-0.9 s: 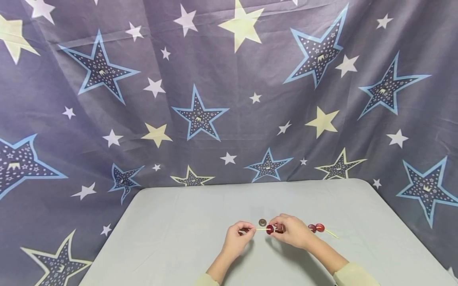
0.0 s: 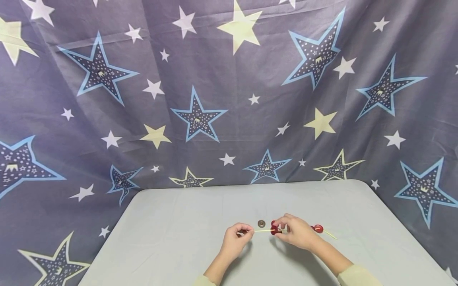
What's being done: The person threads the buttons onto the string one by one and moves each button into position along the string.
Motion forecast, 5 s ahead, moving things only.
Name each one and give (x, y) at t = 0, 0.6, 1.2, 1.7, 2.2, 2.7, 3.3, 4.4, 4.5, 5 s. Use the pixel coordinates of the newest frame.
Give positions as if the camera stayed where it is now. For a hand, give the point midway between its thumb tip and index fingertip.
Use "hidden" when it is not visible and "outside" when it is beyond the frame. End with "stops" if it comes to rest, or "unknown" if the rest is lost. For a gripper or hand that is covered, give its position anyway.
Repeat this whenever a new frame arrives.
pale yellow string: (266, 230) (268, 231) (271, 232) (277, 232) (282, 232) (284, 232) (287, 232) stops
dark red button: (274, 230) (277, 231) (281, 232) (285, 232) (289, 233) (293, 232) (297, 232) (302, 233) stops
right hand: (270, 230) (274, 231) (277, 231) (281, 231) (285, 232) (288, 231) (293, 231) (297, 233) (297, 232) (294, 227)

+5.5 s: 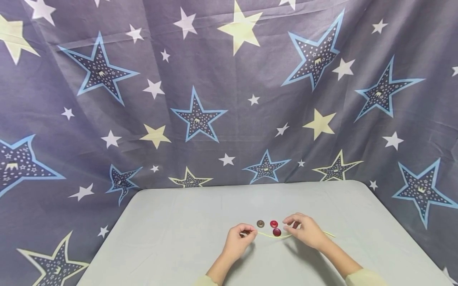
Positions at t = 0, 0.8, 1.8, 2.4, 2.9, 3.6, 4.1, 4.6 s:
pale yellow string: (285, 237) (267, 230) (283, 241) (270, 229) (273, 229) (301, 241) stops
left hand: (251, 231) (258, 227) (261, 228) (261, 228) (262, 226) (268, 229) (270, 231) (273, 232)
right hand: (279, 224) (264, 229) (265, 231) (267, 229) (271, 229) (278, 227) stops

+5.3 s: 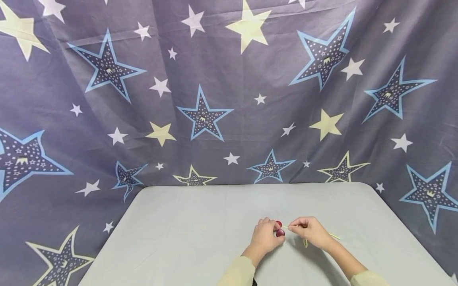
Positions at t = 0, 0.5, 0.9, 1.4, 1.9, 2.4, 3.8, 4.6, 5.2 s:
pale yellow string: (306, 243) (305, 243) (305, 243) (305, 242) (304, 242) (303, 241) (278, 229) stops
dark red button: (280, 233) (279, 230) (277, 228) (275, 228) (271, 226) (268, 224) (271, 229) stops
left hand: (276, 233) (275, 230) (274, 229) (271, 228) (267, 225) (265, 224) (268, 230) stops
right hand: (284, 228) (284, 227) (284, 227) (283, 226) (281, 226) (279, 224) (273, 229) stops

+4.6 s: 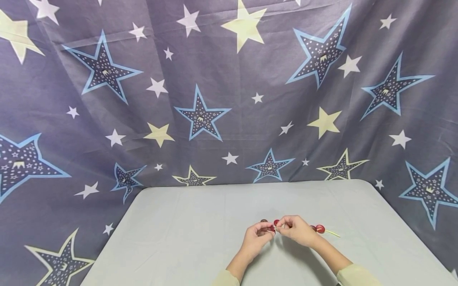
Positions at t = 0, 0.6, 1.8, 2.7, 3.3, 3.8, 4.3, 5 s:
pale yellow string: (276, 228) (276, 229) (285, 240) (281, 240) (280, 241) (276, 241) (268, 231) (267, 230)
left hand: (268, 229) (269, 228) (267, 227) (265, 226) (264, 228) (263, 230) (260, 230) (257, 230)

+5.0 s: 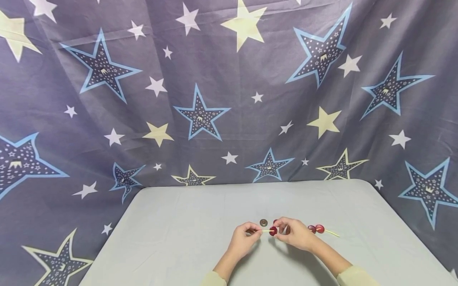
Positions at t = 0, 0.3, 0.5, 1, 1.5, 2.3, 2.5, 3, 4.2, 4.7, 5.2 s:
pale yellow string: (266, 230) (267, 231) (267, 231) (268, 231) (270, 232) (276, 231) (277, 231) (280, 231) (287, 231) stops
dark red button: (273, 230) (274, 231) (275, 231) (276, 231) (280, 231) (285, 230) (287, 230) (290, 230) (297, 230) (298, 232) (297, 234)
left hand: (257, 230) (255, 231) (254, 231) (252, 232) (249, 231) stops
right hand: (269, 231) (270, 230) (271, 230) (272, 230) (276, 230) (281, 230) (281, 230) (285, 230) (293, 231) stops

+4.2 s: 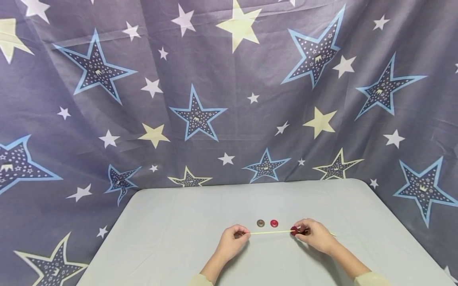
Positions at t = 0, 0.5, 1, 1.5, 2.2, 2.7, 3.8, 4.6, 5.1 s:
pale yellow string: (283, 231) (284, 233) (283, 234) (283, 235) (283, 235) (283, 235) (275, 237) (262, 231) (261, 233)
left hand: (245, 233) (245, 233) (245, 234) (246, 234) (247, 233) (247, 233) (249, 232) (253, 231) (255, 232)
right hand: (290, 231) (290, 232) (289, 234) (288, 235) (288, 234) (284, 230) (271, 229) (260, 231) (256, 232)

